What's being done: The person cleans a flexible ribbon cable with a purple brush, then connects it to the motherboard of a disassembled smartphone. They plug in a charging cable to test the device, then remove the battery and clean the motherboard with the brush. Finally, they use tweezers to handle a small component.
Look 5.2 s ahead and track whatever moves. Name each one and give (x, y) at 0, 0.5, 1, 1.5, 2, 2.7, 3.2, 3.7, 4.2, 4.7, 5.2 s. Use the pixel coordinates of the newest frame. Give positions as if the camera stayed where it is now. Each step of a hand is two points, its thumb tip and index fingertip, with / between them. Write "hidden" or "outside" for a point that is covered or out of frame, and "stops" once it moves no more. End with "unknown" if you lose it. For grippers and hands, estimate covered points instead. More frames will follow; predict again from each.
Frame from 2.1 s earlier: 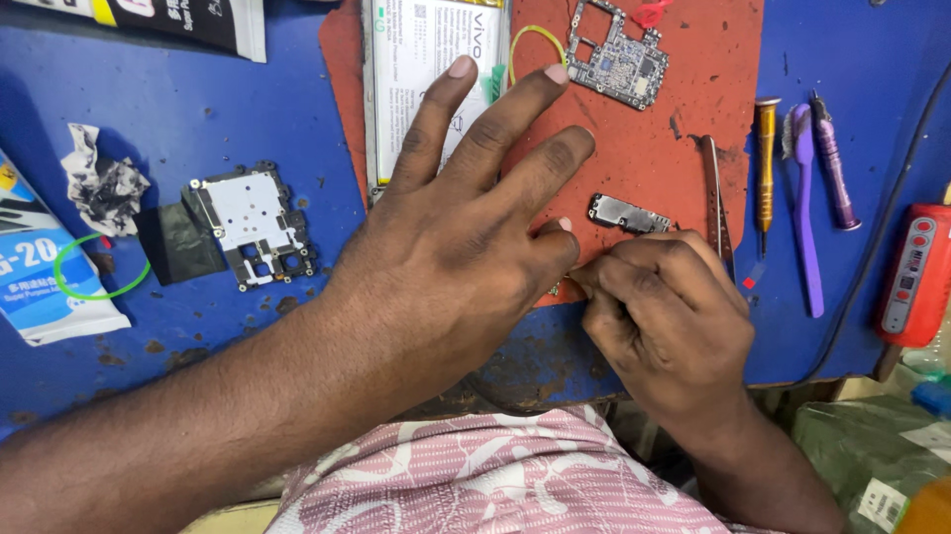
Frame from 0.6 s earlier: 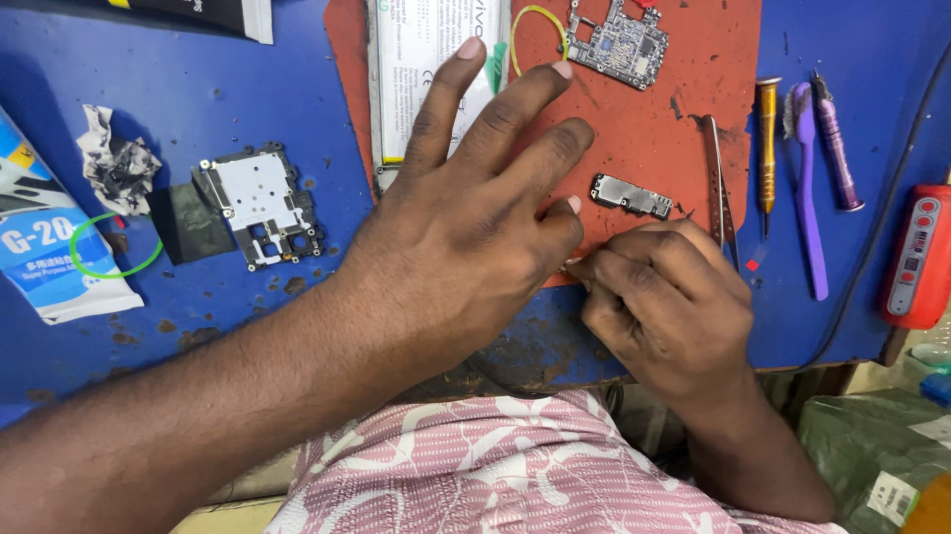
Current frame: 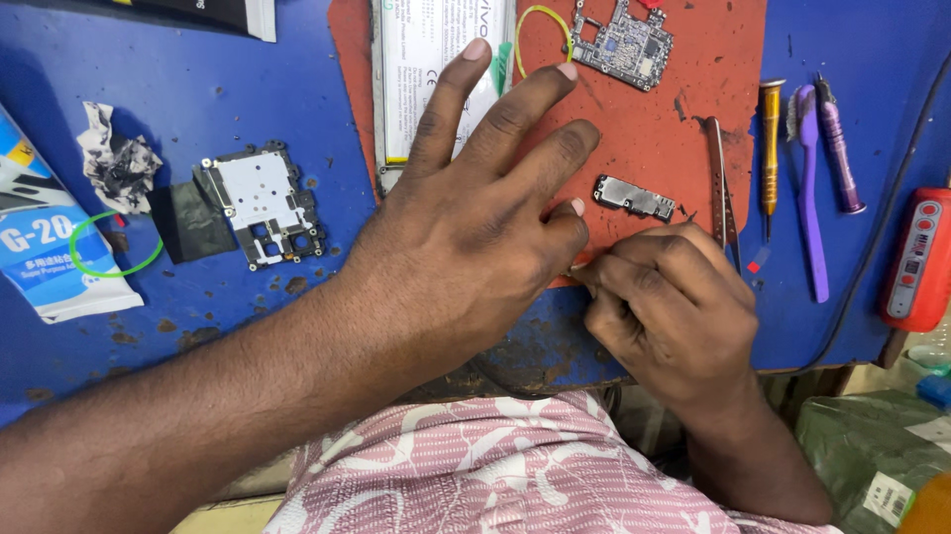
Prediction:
purple toothbrush: (811, 191) (811, 191) (811, 191) (811, 191) (811, 191) (830, 150) (660, 312) (660, 322) (731, 296) (702, 301) (603, 336)
small flexible ribbon cable: (569, 270) (569, 270) (569, 271) (563, 268) (616, 239) (595, 270) (581, 291) (602, 298) (571, 284) (577, 277) (556, 276)
small flat metal blade: hidden hidden hidden (591, 270) (635, 254) stops
left hand: (555, 256)/(537, 237) (554, 257)/(536, 238) (552, 258)/(537, 237) (547, 247)/(537, 230) (575, 257)/(572, 250) (538, 310)/(588, 293) (558, 305)/(576, 298) (567, 327)/(581, 321) (520, 308)/(557, 280) (537, 297)/(566, 263) (534, 288)/(563, 250)
right hand: (600, 279)/(601, 264) (604, 279)/(601, 261) (604, 281)/(600, 266) (620, 266)/(625, 253) (680, 265)/(684, 255) (812, 205)/(866, 168) (648, 350)/(659, 306) (653, 363)/(662, 315) (730, 290)/(742, 280) (684, 305)/(695, 292) (592, 371)/(596, 322)

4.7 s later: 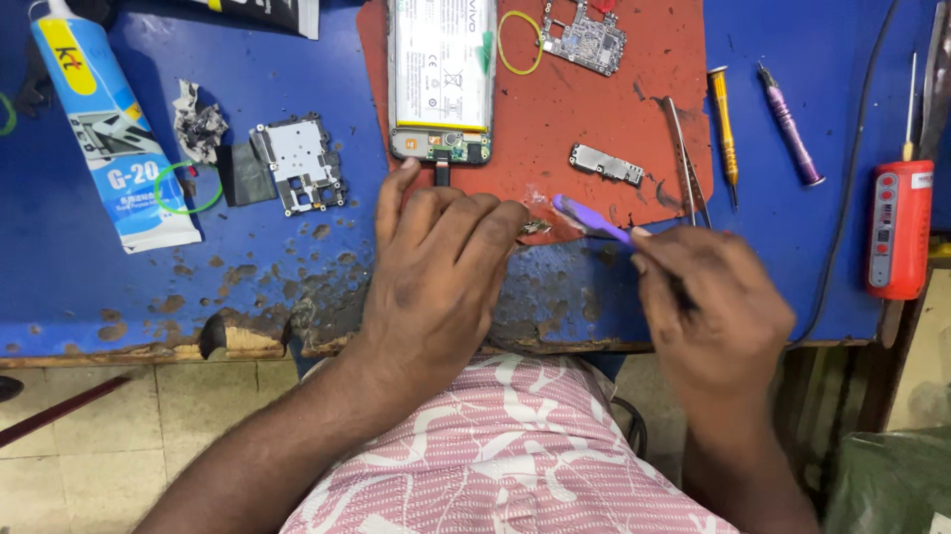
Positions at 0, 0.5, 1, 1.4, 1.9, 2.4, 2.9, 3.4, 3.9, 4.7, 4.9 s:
purple toothbrush: (642, 243) (564, 277) (567, 279) (568, 289) (570, 280) (565, 250) (713, 200) (742, 211) (765, 209) stops
metal tweezers: (687, 169) (687, 169) (687, 169) (687, 169) (687, 169) (687, 169) (687, 169) (687, 169) (687, 169) (687, 169) (693, 197)
small flexible ribbon cable: (533, 225) (515, 223) (522, 216) (527, 211) (531, 212) (522, 227) (512, 246) (488, 370) (596, 406) (526, 309) (529, 307)
left hand: (507, 249)/(519, 209) (504, 241)/(512, 193) (489, 251)/(513, 194) (486, 255)/(515, 185) (488, 254)/(520, 189) (491, 249)/(520, 184) (497, 260)/(494, 228) (467, 371)/(430, 401) (566, 434)/(560, 427) (503, 326)/(504, 315) (508, 324)/(516, 309)
right hand: (637, 258)/(638, 240) (565, 322)/(560, 272) (566, 331)/(560, 279) (566, 337)/(560, 281) (568, 332)/(562, 276) (566, 305)/(561, 255) (719, 241)/(735, 212) (724, 269)/(747, 264) (624, 373)/(646, 371) (714, 260)/(745, 234) (712, 234)/(728, 232)

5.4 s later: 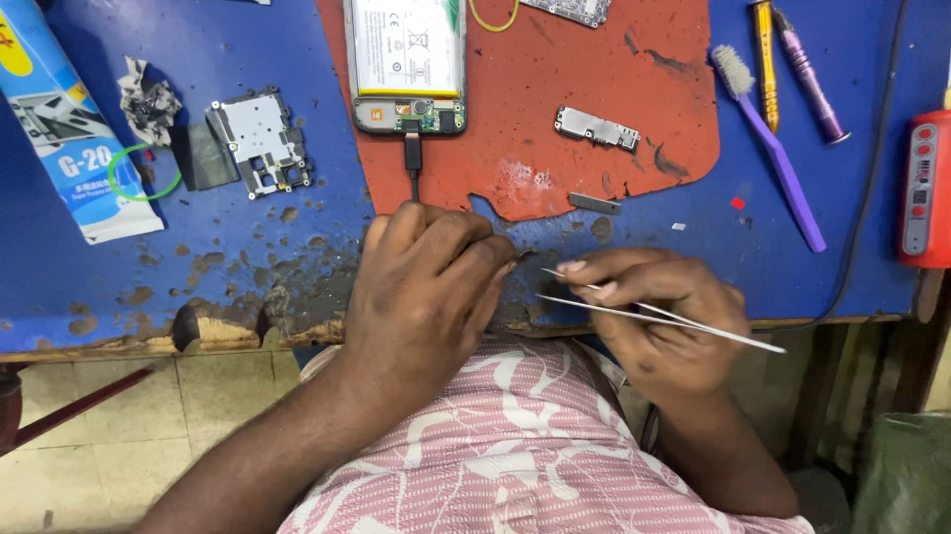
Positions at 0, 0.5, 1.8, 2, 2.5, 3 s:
metal tweezers: (663, 317) (637, 310) (630, 325) (617, 326) (640, 306) (644, 304)
right hand: (585, 292)/(613, 287) (570, 274)/(585, 273) (560, 286)/(574, 282) (550, 292)/(564, 286) (564, 291)/(583, 289) (567, 278)/(584, 277)

